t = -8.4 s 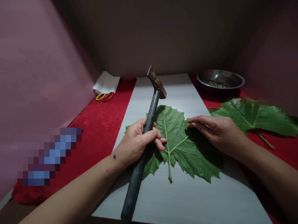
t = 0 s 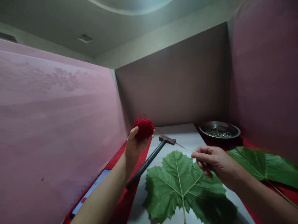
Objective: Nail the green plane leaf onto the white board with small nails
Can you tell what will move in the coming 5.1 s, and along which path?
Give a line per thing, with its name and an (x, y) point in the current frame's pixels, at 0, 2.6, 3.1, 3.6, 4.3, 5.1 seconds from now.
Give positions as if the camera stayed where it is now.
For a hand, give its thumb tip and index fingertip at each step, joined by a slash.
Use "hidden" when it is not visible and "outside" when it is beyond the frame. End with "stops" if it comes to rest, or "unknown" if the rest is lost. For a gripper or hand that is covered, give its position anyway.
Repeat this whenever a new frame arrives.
green plane leaf with pale veins: (183, 188) (183, 188) (183, 188) (183, 188) (183, 188) (200, 190)
white paper tissue: hidden (134, 130) (130, 126) (141, 119) (235, 160) outside
left hand: (138, 126)/(145, 122) (131, 130)/(129, 129) (128, 125)/(125, 123) (141, 118)/(141, 114) (179, 156)/(180, 153) (185, 216)/(184, 214)

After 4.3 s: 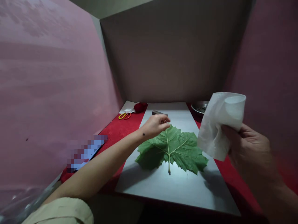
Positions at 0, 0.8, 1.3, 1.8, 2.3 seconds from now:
green plane leaf with pale veins: (170, 149) (181, 153) (246, 191) outside outside
white paper tissue: (221, 123) (240, 182) outside hidden hidden
left hand: (170, 124)/(171, 123) (168, 166)/(167, 166) outside outside outside

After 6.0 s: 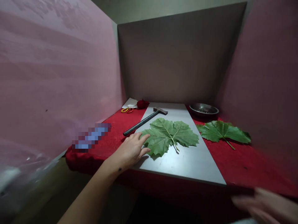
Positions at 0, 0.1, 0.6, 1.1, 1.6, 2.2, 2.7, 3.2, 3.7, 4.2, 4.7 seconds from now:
green plane leaf with pale veins: (170, 136) (170, 135) (168, 133) (160, 125) (163, 131) (167, 131) (167, 130) (166, 131) stops
white paper tissue: hidden (216, 185) (191, 169) (172, 149) (142, 125) (146, 130) (150, 145) (127, 135) (99, 160) (116, 161) (113, 154)
left hand: (148, 147)/(150, 135) (148, 147)/(150, 135) (146, 143)/(149, 137) (169, 163)/(165, 133) (136, 123)/(142, 121) (140, 128)/(150, 124) (149, 138)/(155, 141) (122, 134)/(129, 133) (89, 156)/(104, 153) (112, 157)/(115, 161) (107, 153)/(116, 152)

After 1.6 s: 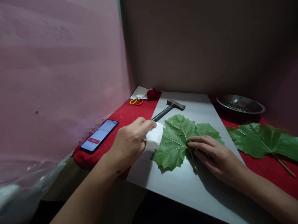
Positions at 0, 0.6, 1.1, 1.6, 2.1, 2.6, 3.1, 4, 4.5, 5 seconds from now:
green plane leaf with pale veins: (184, 141) (188, 139) (188, 138) (188, 140) (188, 141) (188, 141) (187, 142) (193, 136) (189, 137) (185, 134)
white paper tissue: (155, 135) (161, 141) (165, 158) (136, 145) (104, 174) (123, 175) (119, 167) (186, 148) (182, 154) (183, 155)
left hand: (147, 132)/(156, 128) (152, 137)/(167, 131) (164, 148)/(171, 151) (130, 144)/(138, 141) (90, 172)/(109, 164) (119, 169)/(122, 174) (112, 167)/(123, 163) (179, 141)/(191, 143) (176, 146)/(183, 151) (178, 146)/(183, 152)
right hand: (198, 150)/(187, 146) (194, 155)/(183, 150) (194, 155)/(182, 150) (194, 155)/(182, 151) (194, 155)/(182, 151) (193, 156)/(181, 151) (198, 154)/(189, 140) (205, 150)/(194, 148) (196, 144)/(193, 149) (193, 144)/(193, 149)

